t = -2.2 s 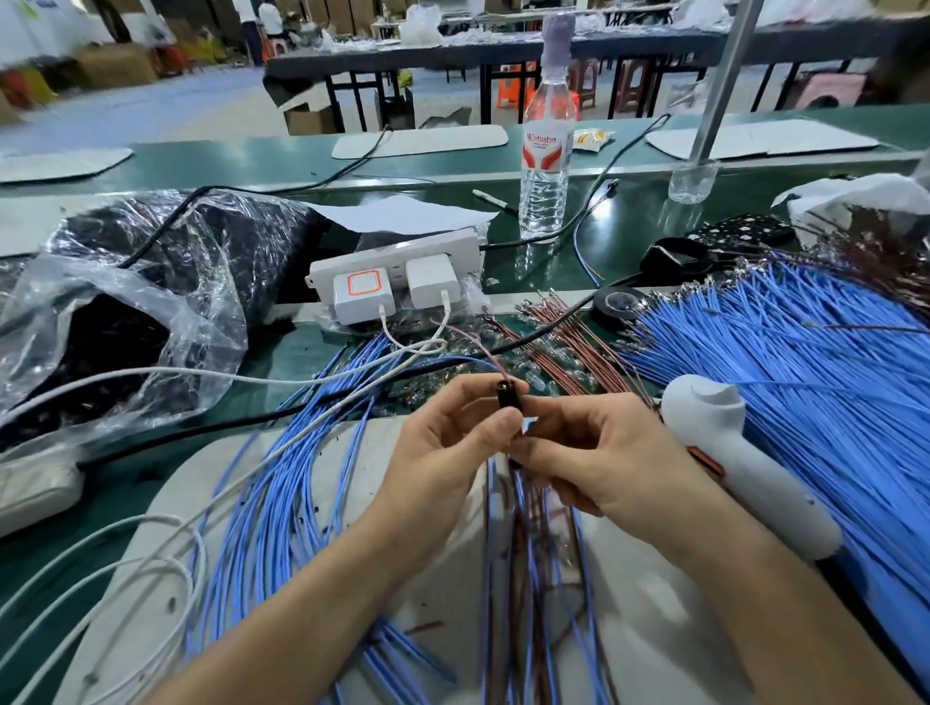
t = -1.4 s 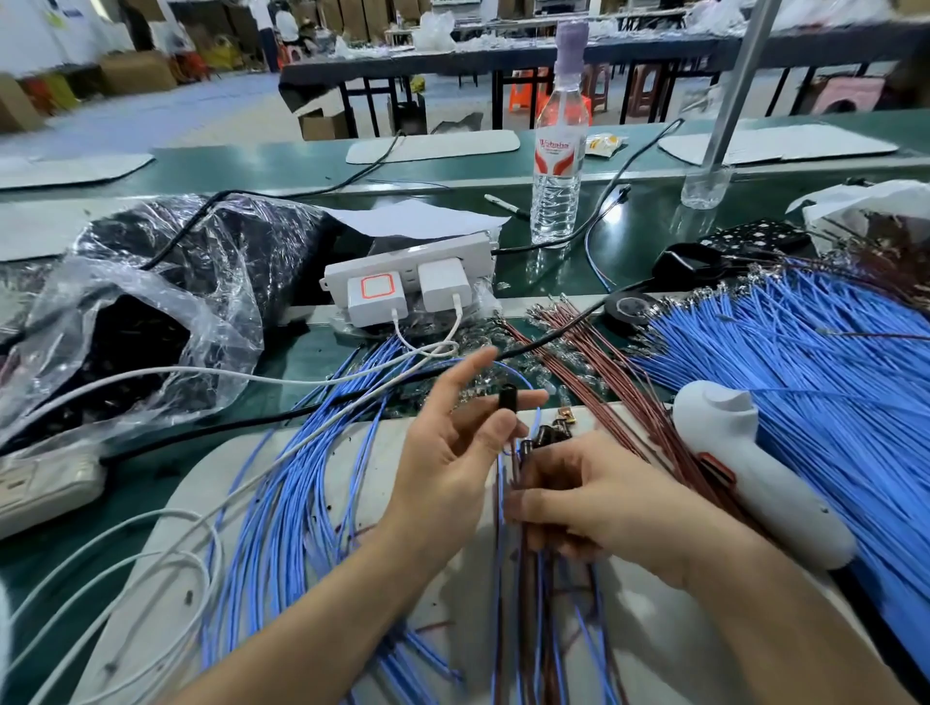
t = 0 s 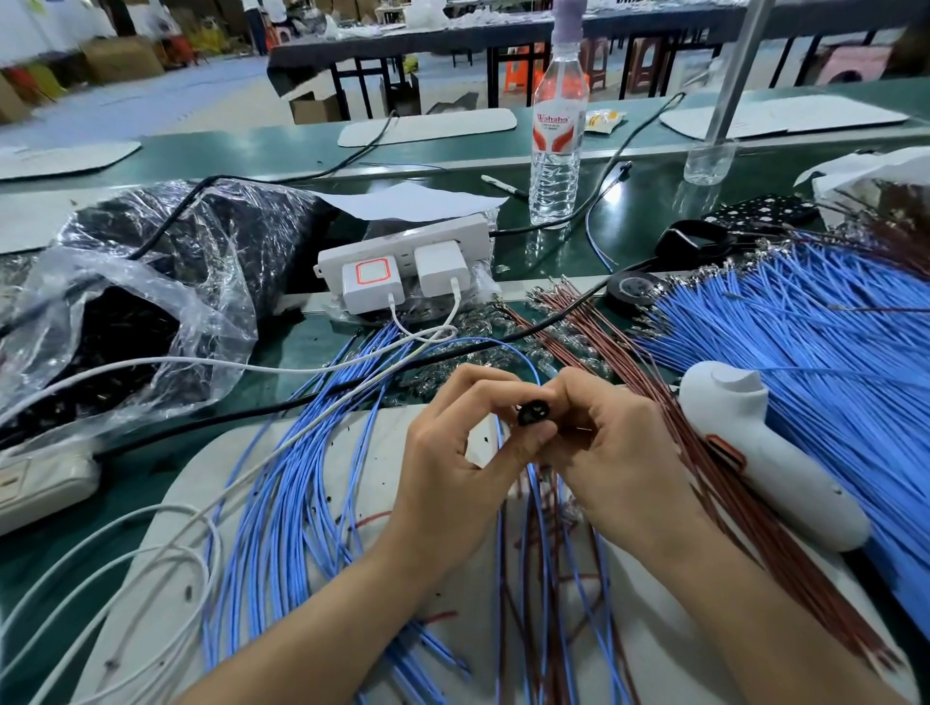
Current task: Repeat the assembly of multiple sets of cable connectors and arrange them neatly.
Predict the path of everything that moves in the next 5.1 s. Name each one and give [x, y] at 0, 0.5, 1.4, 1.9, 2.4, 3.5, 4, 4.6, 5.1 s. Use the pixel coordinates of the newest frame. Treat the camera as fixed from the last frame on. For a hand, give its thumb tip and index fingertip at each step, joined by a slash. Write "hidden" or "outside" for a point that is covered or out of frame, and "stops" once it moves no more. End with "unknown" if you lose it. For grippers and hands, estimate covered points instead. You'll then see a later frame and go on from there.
black connector with blue and brown wires: [533, 411] [537, 420] [546, 426] [542, 424] [541, 408] stops
left hand: [549, 416]/[547, 383] [557, 430]/[551, 393] [563, 435]/[558, 409] [562, 428]/[548, 404] [548, 417]/[549, 384] [536, 417]/[546, 388] [538, 408]/[537, 387] [539, 414]/[540, 389] [540, 417]/[540, 383]
right hand: [522, 436]/[532, 429] [534, 439]/[527, 428] [538, 433]/[539, 426] [522, 423]/[546, 431] [521, 417]/[527, 401] [524, 426]/[520, 411] [521, 422]/[517, 407] [530, 422]/[533, 417] [538, 419]/[524, 401]

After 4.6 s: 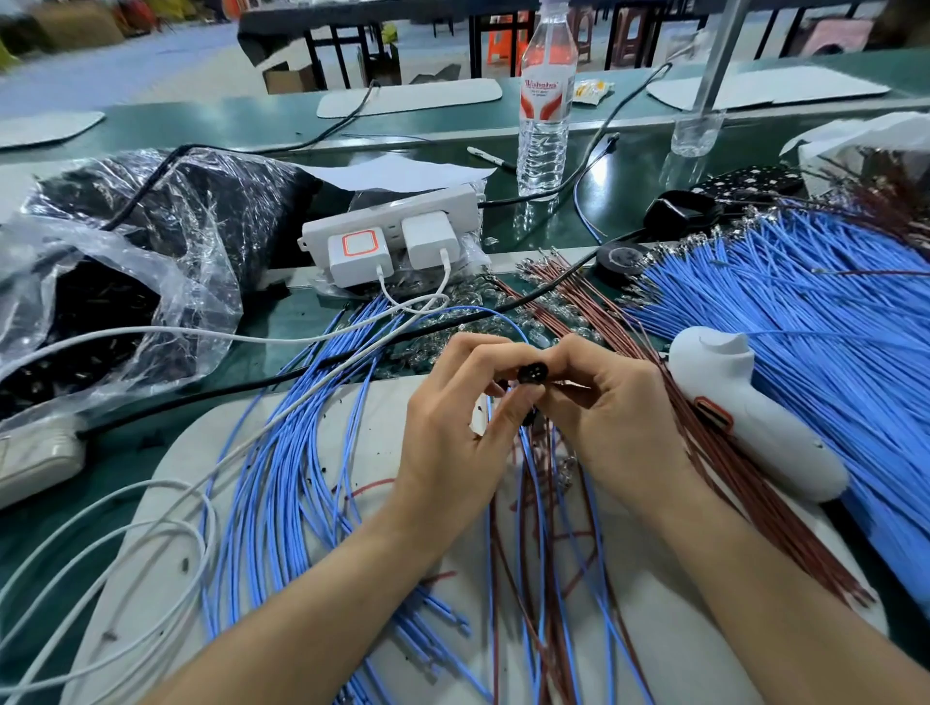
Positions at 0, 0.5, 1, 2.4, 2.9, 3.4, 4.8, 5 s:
black connector with blue and brown wires: [532, 374] [533, 376] [528, 370] [528, 379] [539, 381] stops
left hand: [534, 377]/[534, 353] [535, 381]/[535, 348] [537, 382]/[546, 357] [534, 393]/[545, 360] [542, 393]/[546, 363] [537, 395]/[533, 360] [541, 403]/[541, 361] [550, 397]/[554, 332]
right hand: [524, 388]/[528, 382] [532, 385]/[519, 367] [553, 386]/[522, 349] [556, 376]/[554, 351] [575, 366]/[560, 356] [543, 397]/[537, 358] [543, 394]/[540, 366] [569, 377]/[556, 334]

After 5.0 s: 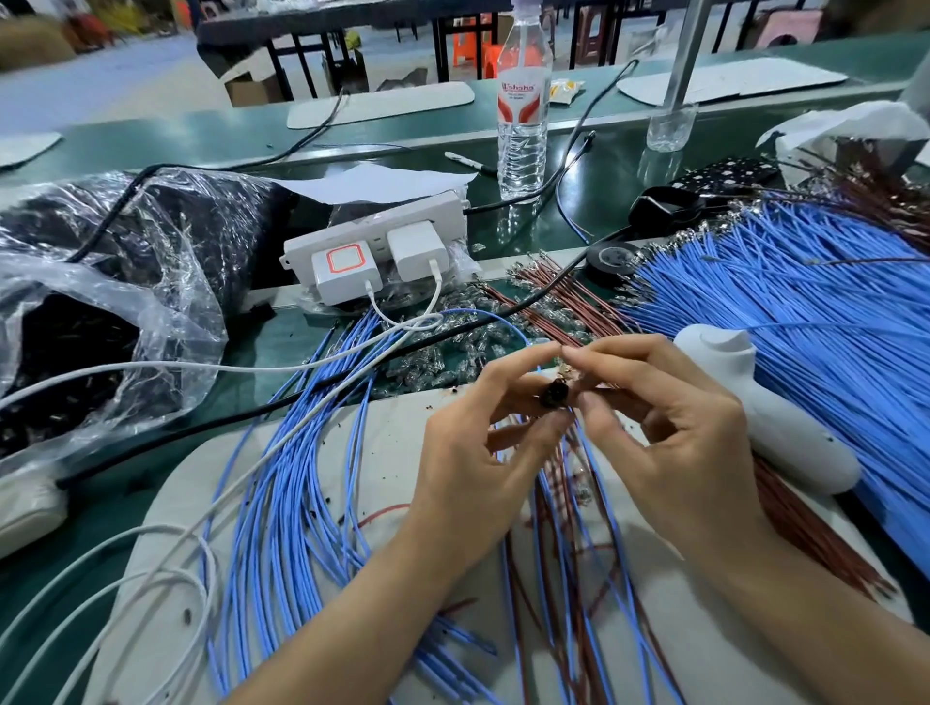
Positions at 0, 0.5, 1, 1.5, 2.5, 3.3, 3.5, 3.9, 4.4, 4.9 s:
black connector with blue and brown wires: [554, 392] [550, 399] [550, 407] [551, 412] [568, 411] [575, 416] [577, 415] [559, 401] stops
left hand: [562, 410]/[562, 344] [563, 404]/[568, 364] [568, 415]/[555, 394] [568, 418]/[556, 397] [578, 413]/[576, 384] [580, 418]/[579, 382] [577, 416]/[575, 385] [559, 409]/[568, 371] [564, 413]/[566, 378] [574, 411]/[571, 390]
right hand: [580, 388]/[564, 346] [573, 389]/[584, 374] [566, 393]/[585, 391] [569, 398]/[579, 393] [556, 415]/[554, 392] [569, 414]/[565, 405] [567, 413]/[565, 404] [613, 359]/[598, 345] [583, 385]/[572, 370] [581, 389]/[586, 380]

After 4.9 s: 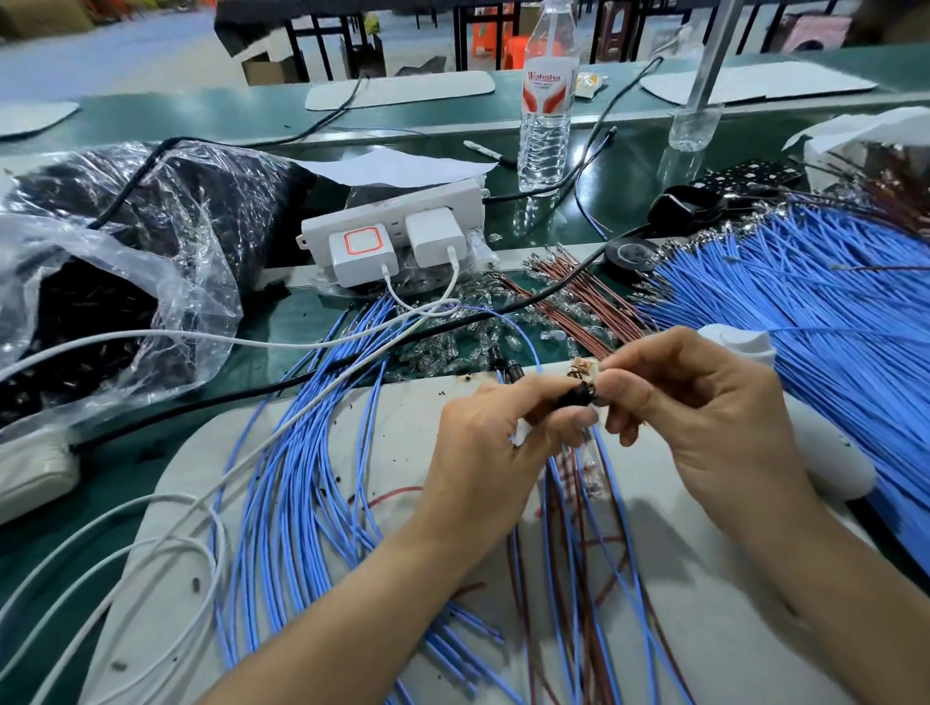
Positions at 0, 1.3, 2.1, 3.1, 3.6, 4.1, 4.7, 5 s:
black connector with blue and brown wires: [575, 397] [568, 385] [572, 406] [581, 415] [585, 390] [581, 385] [840, 298] [835, 323]
left hand: [590, 401]/[587, 381] [573, 399]/[585, 368] [575, 417]/[583, 387] [590, 424]/[590, 401] [581, 388]/[596, 357] [569, 384]/[598, 340] [530, 342]/[534, 293] [466, 315]/[487, 267]
right hand: [599, 379]/[603, 371] [611, 373]/[608, 365] [599, 400]/[590, 391] [605, 409]/[592, 409] [621, 389]/[563, 371] [593, 386]/[547, 366] [846, 245]/[786, 255] [805, 265]/[763, 274]

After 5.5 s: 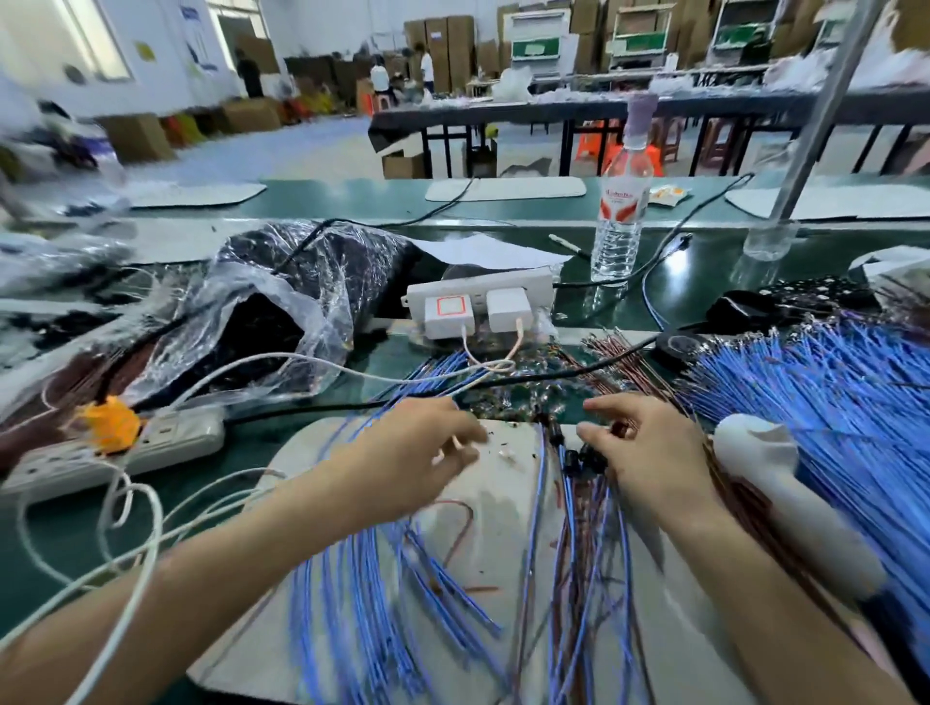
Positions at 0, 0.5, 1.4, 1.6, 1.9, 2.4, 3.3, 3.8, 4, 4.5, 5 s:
black connector with blue and brown wires: [616, 432] [599, 443] stops
single blue wire: hidden [435, 386] [594, 397] [626, 409] [665, 434] [608, 414] [636, 402] [643, 397] [661, 396] [677, 393] [685, 390]
left hand: [478, 446]/[491, 433] [439, 411]/[445, 394] [634, 344]/[666, 348] [637, 187]/[677, 173] [541, 342]/[553, 353] [441, 458]/[426, 476] [375, 324]/[374, 323] [470, 388]/[426, 399] [634, 319]/[613, 337] [575, 431]/[581, 408] [579, 434]/[571, 415]
right hand: [579, 427]/[584, 408] [602, 424]/[587, 411] [555, 430]/[547, 444] [576, 408]/[541, 439] [665, 369]/[616, 400] [591, 417]/[592, 390] [607, 406]/[597, 396] [619, 394]/[604, 386] [632, 398]/[617, 398] [669, 380]/[629, 392] [696, 373]/[654, 382]

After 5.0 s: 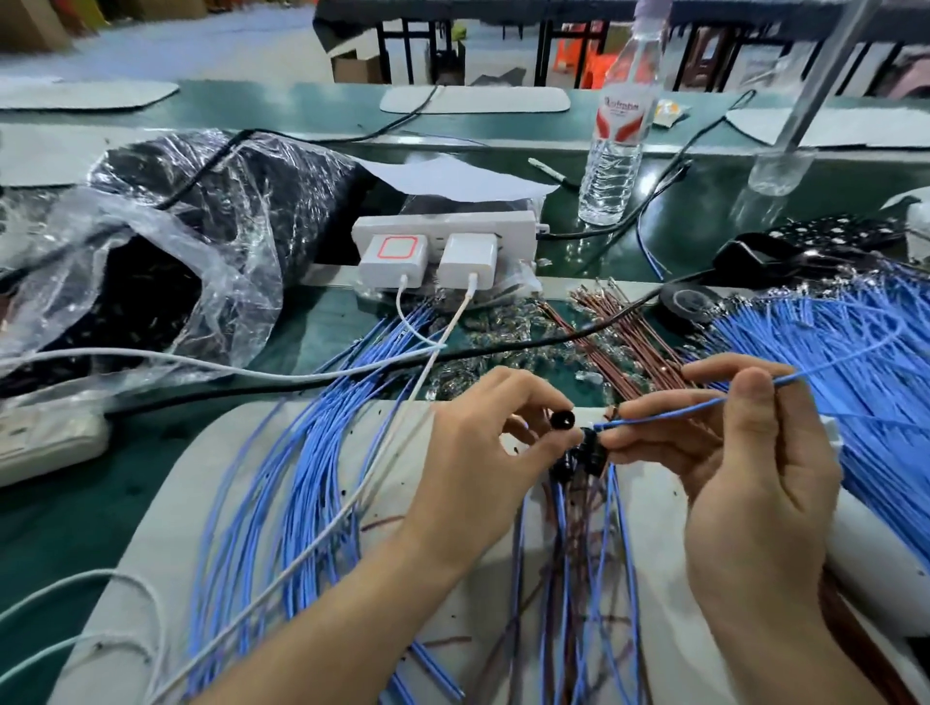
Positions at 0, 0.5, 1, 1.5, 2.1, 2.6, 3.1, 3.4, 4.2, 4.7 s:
single blue wire: [741, 394] [717, 388] [715, 387] [694, 383] [695, 384] [556, 335] [601, 318] [510, 320] [509, 336] [513, 335]
small black connector sleeve: [561, 419] [573, 433] [574, 428] [589, 433] [623, 411] [786, 372] [829, 354] [598, 429] [588, 422] [589, 430]
left hand: [577, 431]/[568, 409] [574, 451]/[579, 416] [579, 442]/[569, 412] [590, 439]/[588, 413] [531, 410]/[566, 422] [370, 337]/[337, 316] [532, 385]/[532, 353] [583, 427]/[604, 396] [572, 427]/[580, 416] [581, 428]/[586, 423]
right hand: [763, 371]/[694, 377] [699, 379]/[639, 391] [710, 377]/[638, 386] [628, 393]/[581, 393] [633, 396]/[688, 307] [832, 344]/[889, 341] [799, 350]/[839, 323] [584, 436]/[615, 376] [575, 431]/[585, 410] [575, 437]/[589, 416]

